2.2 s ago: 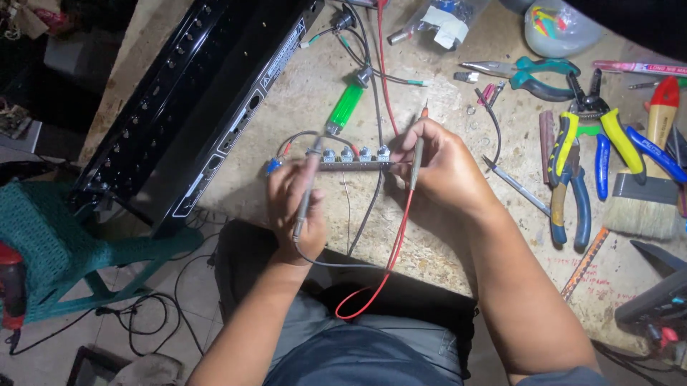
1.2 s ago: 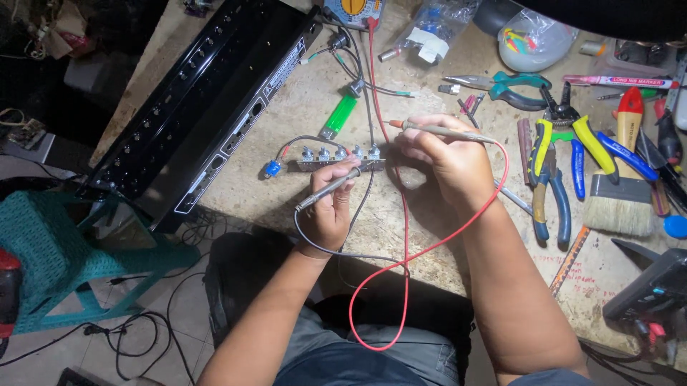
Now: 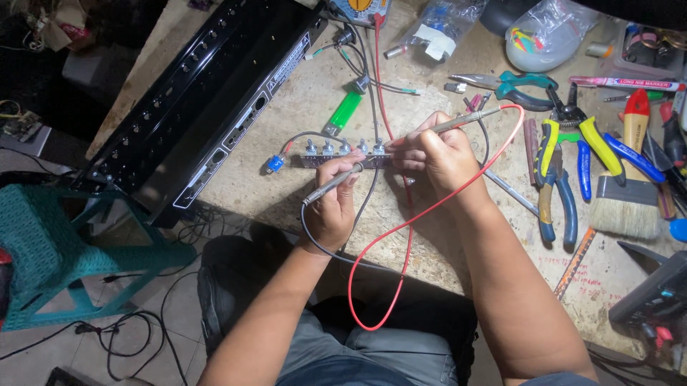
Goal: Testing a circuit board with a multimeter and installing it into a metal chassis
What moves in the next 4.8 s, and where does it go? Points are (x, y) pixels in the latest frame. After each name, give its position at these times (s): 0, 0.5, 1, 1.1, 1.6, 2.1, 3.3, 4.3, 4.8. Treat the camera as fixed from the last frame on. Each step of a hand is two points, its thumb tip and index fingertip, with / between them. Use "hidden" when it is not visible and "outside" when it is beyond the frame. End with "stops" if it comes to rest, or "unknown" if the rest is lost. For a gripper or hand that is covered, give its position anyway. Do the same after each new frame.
multimeter probe with red lead: (451, 124) (448, 124) (451, 123) (451, 123) (452, 124) (456, 125) (430, 146) (434, 142) (429, 145)
multimeter probe with black lead: (334, 182) (331, 184) (319, 183) (320, 183) (320, 182) (319, 180) (307, 182) (270, 182) (319, 185)
left hand: (354, 173)/(353, 170) (350, 175)/(350, 171) (336, 173)/(337, 171) (336, 173)/(337, 173) (336, 170)/(337, 170) (335, 168)/(337, 167) (321, 169)/(326, 162) (280, 170)/(279, 159) (338, 182)/(342, 181)
right hand: (409, 137)/(412, 136) (407, 137)/(409, 136) (408, 137)/(411, 136) (408, 138)/(411, 136) (409, 136)/(410, 136) (406, 139)/(407, 137) (382, 159)/(386, 143) (393, 155)/(397, 139) (388, 170)/(390, 153)

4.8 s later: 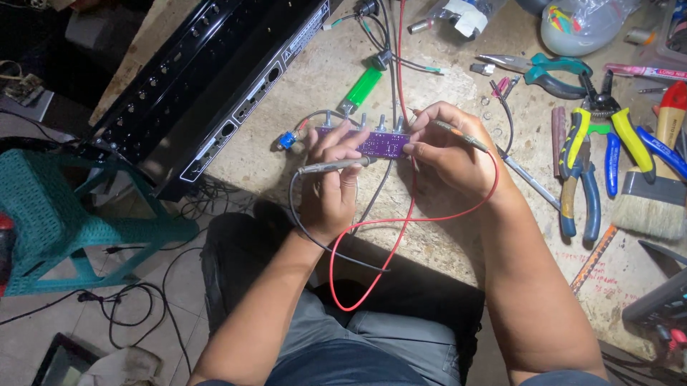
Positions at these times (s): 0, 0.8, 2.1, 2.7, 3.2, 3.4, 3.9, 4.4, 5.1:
multimeter probe with red lead: (453, 130) (494, 114) (476, 124) (468, 126) (471, 124) (472, 124) (472, 124) (472, 124) (460, 126)
right hand: (407, 154)/(410, 136) (468, 99)/(450, 81) (420, 131)/(421, 131) (414, 139)/(414, 137) (417, 138)/(415, 138) (418, 140)/(415, 138) (418, 142)/(416, 138) (417, 140)/(417, 136) (406, 139)/(407, 136)

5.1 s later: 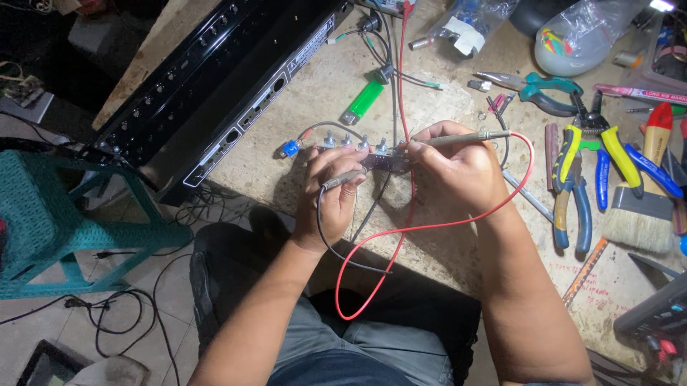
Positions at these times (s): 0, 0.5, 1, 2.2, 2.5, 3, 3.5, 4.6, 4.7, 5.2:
purple circuit board with potentiometers: (366, 160) (366, 160) (365, 159) (364, 159) (365, 159) (365, 159) (365, 156) (370, 151) (368, 161) (355, 180)
multimeter probe with red lead: (457, 139) (455, 139) (450, 140) (452, 141) (453, 141) (477, 130) (486, 132) (663, 190) (639, 175) (611, 184)
multimeter probe with black lead: (346, 177) (345, 177) (344, 177) (343, 177) (344, 177) (341, 183) (314, 199) (627, 187) (605, 171) (529, 154)
left hand: (367, 177)/(364, 172) (368, 176)/(363, 172) (368, 177)/(364, 170) (366, 178)/(362, 172) (366, 176)/(362, 172) (366, 182)/(362, 175) (333, 194)/(336, 177) (357, 161)/(353, 138) (357, 166)/(348, 156) (330, 175)/(347, 169)
right hand: (405, 151)/(406, 148) (402, 152)/(405, 148) (403, 151)/(406, 145) (405, 154)/(408, 144) (405, 154)/(409, 145) (436, 127)/(432, 111) (449, 117)/(443, 106) (621, 177)/(625, 164) (624, 168)/(604, 144) (584, 210)/(557, 163)

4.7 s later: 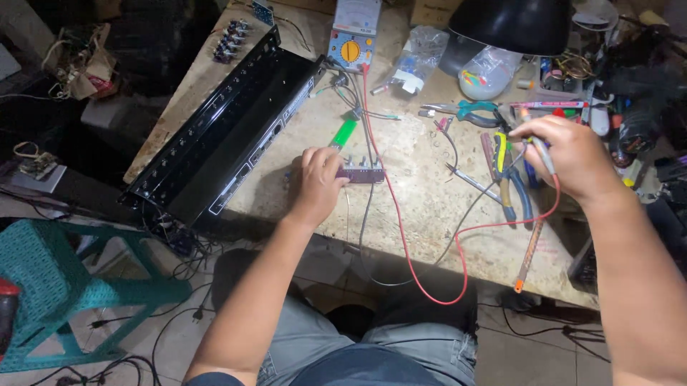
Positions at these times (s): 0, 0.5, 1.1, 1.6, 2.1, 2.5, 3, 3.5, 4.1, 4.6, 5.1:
purple circuit board with potentiometers: (354, 174) (347, 184) (363, 215) (359, 230) (352, 231) (351, 238) (328, 228) (369, 242) (535, 256) (511, 256) (502, 246)
multimeter probe with red lead: (541, 152) (528, 163) (515, 175) stops
multimeter probe with black lead: (520, 153) (470, 156) stops
green lighter: (343, 134) (343, 134) (343, 134) (343, 134) (343, 134) (343, 134) (343, 134) (343, 134) (344, 132) (371, 120) (380, 128)
left hand: (347, 180)/(339, 171) (328, 185)/(341, 175) (341, 219)/(356, 213) (343, 221)/(342, 208) (338, 221)/(342, 212) (332, 227)/(347, 217) (277, 247)/(293, 233) (186, 129)/(173, 122) (382, 169)/(336, 145) (421, 158)/(380, 130) (401, 185)/(384, 136)
right hand: (531, 149)/(514, 135) (514, 183)/(488, 154) (387, 237)/(386, 205) (370, 272)/(373, 220) (368, 257)/(362, 229) (367, 265)/(362, 236) (335, 261)/(340, 230) (370, 276)/(379, 229) (521, 297)/(537, 263) (502, 287)/(519, 258) (496, 277)/(514, 250)

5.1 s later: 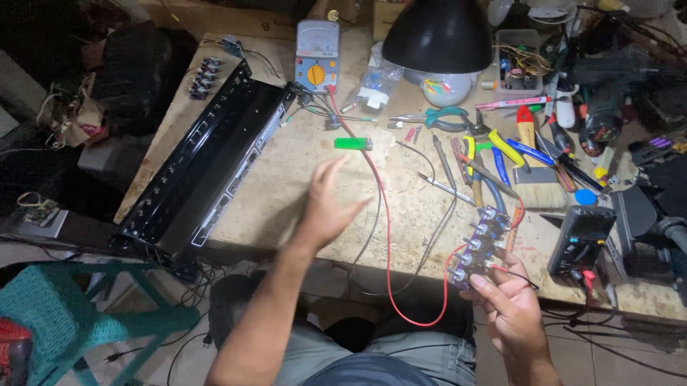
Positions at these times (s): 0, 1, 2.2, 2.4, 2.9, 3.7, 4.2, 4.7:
purple circuit board with potentiometers: (479, 248) (438, 235) (299, 255) (295, 266) (280, 265) stops
black metal chassis: (206, 169) (224, 204) (253, 208) (252, 213) (247, 219) stops
left hand: (371, 199)/(350, 154) (191, 214)/(179, 216) (269, 258)/(267, 258) (266, 264)/(264, 265) (257, 271)/(264, 257) (253, 282)/(264, 269) (255, 288)/(264, 274) (252, 280)/(265, 262)
right hand: (475, 279)/(491, 250) (440, 265)/(454, 232) (315, 279)/(310, 252) (311, 279)/(303, 257) (295, 279)/(293, 271) (293, 280)/(289, 270) stops

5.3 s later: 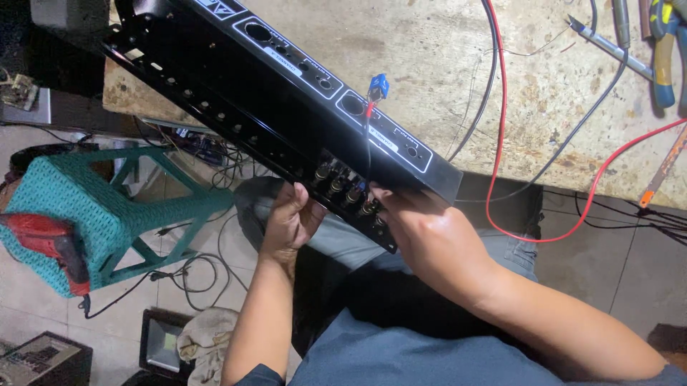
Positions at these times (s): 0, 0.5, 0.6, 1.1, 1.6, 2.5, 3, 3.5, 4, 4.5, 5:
purple circuit board with potentiometers: (352, 188) (348, 188) (348, 188) (349, 185) (364, 181) (375, 172) (373, 170) (367, 173) (374, 169) (377, 163) (394, 134)
black metal chassis: (281, 107) (281, 108) (283, 107) (284, 100) (283, 99) (293, 86) (289, 89) (281, 92) (282, 89) (281, 81) (290, 58)
left hand: (302, 185)/(313, 164) (303, 188)/(312, 168) (303, 188)/(312, 169) (306, 182)/(313, 161) (306, 177)/(317, 153) (318, 162)/(322, 160) (308, 163)/(318, 137) (302, 170)/(312, 143) (314, 164)/(330, 136) (320, 161)/(327, 138) (343, 147)/(331, 140)
right hand: (375, 209)/(370, 192) (382, 208)/(372, 194) (382, 208)/(372, 194) (380, 208)/(374, 191) (428, 230)/(428, 219) (423, 232)/(426, 222) (419, 229)/(415, 196) (430, 224)/(411, 207) (435, 221)/(416, 200) (421, 221)/(394, 192) (455, 187)/(420, 164)

